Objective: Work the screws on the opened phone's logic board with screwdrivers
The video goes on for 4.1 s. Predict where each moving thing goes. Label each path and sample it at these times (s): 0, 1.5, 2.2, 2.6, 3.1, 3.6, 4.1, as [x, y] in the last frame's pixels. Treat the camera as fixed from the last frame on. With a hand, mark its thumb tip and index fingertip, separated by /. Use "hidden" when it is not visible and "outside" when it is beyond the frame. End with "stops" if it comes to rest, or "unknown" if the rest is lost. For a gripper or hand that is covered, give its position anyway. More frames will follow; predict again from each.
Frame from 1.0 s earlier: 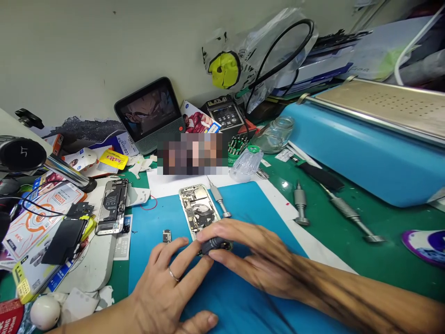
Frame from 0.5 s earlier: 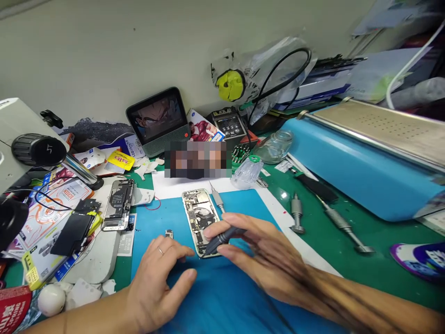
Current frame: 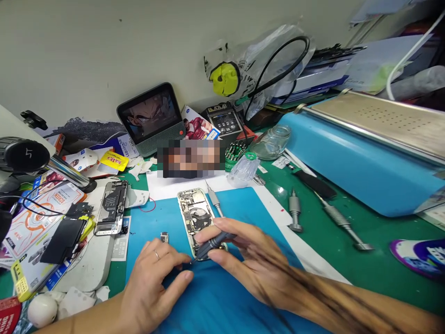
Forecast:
dark gray precision screwdriver: [211, 245] [209, 254] [206, 250] [205, 251] [205, 251] [214, 231] [205, 233]
left hand: [189, 270]/[193, 265] [190, 272]/[191, 277] [189, 270]/[190, 277] [188, 271]/[190, 277] [195, 278]/[193, 272] [202, 298]/[202, 257] [206, 303]/[202, 256]
right hand: [214, 253]/[216, 221] [211, 262]/[205, 237] [211, 259]/[205, 222] [209, 259]/[201, 227] [209, 260]/[200, 225] [214, 239]/[214, 217] [206, 240]/[198, 227]

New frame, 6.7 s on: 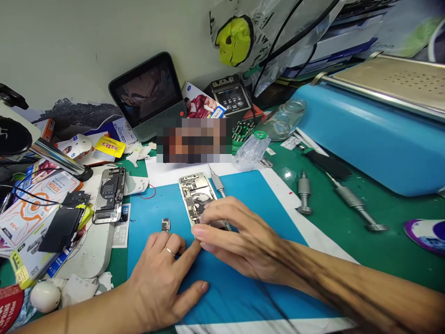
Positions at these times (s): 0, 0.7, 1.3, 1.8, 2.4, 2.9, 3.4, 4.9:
dark gray precision screwdriver: hidden hidden [232, 190] [251, 154] [252, 133] [239, 134] [232, 136] [247, 143]
left hand: [202, 282]/[203, 247] [203, 281]/[205, 242] [203, 281]/[205, 241] [204, 290]/[210, 250] [209, 307]/[216, 262] [205, 295]/[214, 261] [201, 292]/[210, 262] [205, 290]/[215, 262]
right hand: [208, 236]/[193, 232] [206, 238]/[191, 232] [226, 200]/[229, 181] [241, 175]/[257, 142] [245, 159]/[235, 136] [233, 168]/[225, 143] [229, 173]/[216, 152] [235, 176]/[235, 142]

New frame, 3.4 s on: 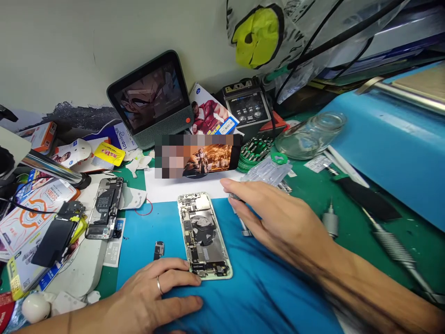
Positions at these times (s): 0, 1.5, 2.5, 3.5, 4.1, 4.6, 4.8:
dark gray precision screwdriver: [235, 196] [248, 205] [250, 217] [226, 222] [240, 234] stops
silver precision screwdriver: [241, 221] [241, 221] [241, 221] [241, 221] [241, 221] [239, 265] [241, 271]
left hand: outside/[202, 305] outside/[208, 306] [192, 326]/[198, 283] [196, 327]/[198, 272] stops
right hand: [234, 202]/[219, 182] [241, 208]/[242, 180] [242, 211]/[239, 193] [233, 225]/[221, 217] [235, 246]/[231, 241] [252, 274]/[257, 271] [256, 280]/[259, 276]

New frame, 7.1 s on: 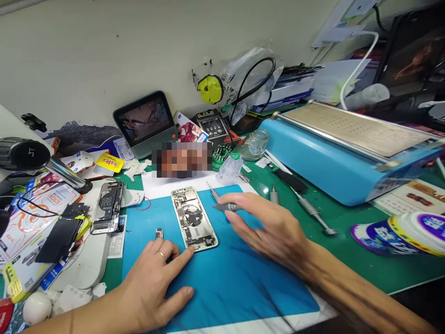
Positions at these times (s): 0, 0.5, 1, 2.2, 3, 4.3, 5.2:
silver precision screwdriver: [225, 207] [223, 212] [221, 217] [209, 229] [212, 220] [207, 225] [206, 223]

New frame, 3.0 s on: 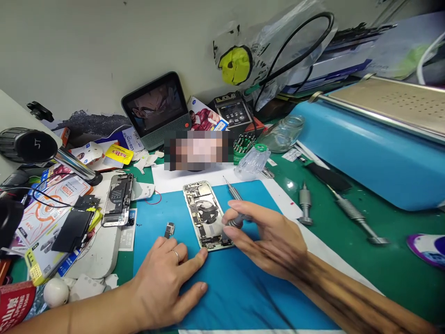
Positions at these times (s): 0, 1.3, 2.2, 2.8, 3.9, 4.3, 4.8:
silver precision screwdriver: [233, 224] [228, 229] [227, 228] [225, 232] [215, 237] [213, 243] [211, 242]
right hand: [227, 225]/[225, 204] [224, 233]/[217, 219] [224, 230]/[214, 214] [220, 235]/[216, 224] [212, 239]/[208, 230] [207, 245]/[208, 241] [215, 242]/[205, 237]

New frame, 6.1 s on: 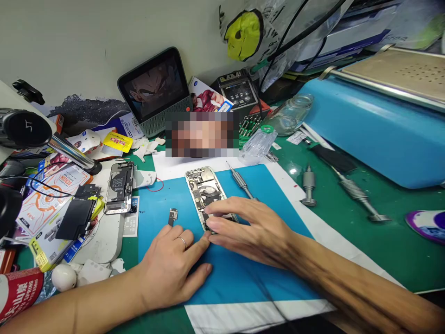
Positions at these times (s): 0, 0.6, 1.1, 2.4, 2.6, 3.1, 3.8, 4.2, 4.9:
silver precision screwdriver: [212, 224] [216, 224] [213, 221] [221, 214] [221, 213] [220, 214] [228, 211] [238, 201] [252, 174]
left hand: [211, 266]/[210, 242] [211, 266]/[211, 239] [210, 265]/[210, 241] [211, 267]/[212, 236] [210, 265]/[213, 240] [208, 266]/[214, 235] [216, 280]/[217, 226] [226, 297]/[219, 227] [223, 295]/[218, 230]
right hand: [216, 230]/[207, 226] [222, 227]/[211, 222] [219, 228]/[209, 223] [220, 221]/[223, 194] [221, 220]/[223, 192] [218, 222]/[218, 194] [226, 218]/[235, 192] [232, 209]/[252, 179] [238, 179]/[242, 167]

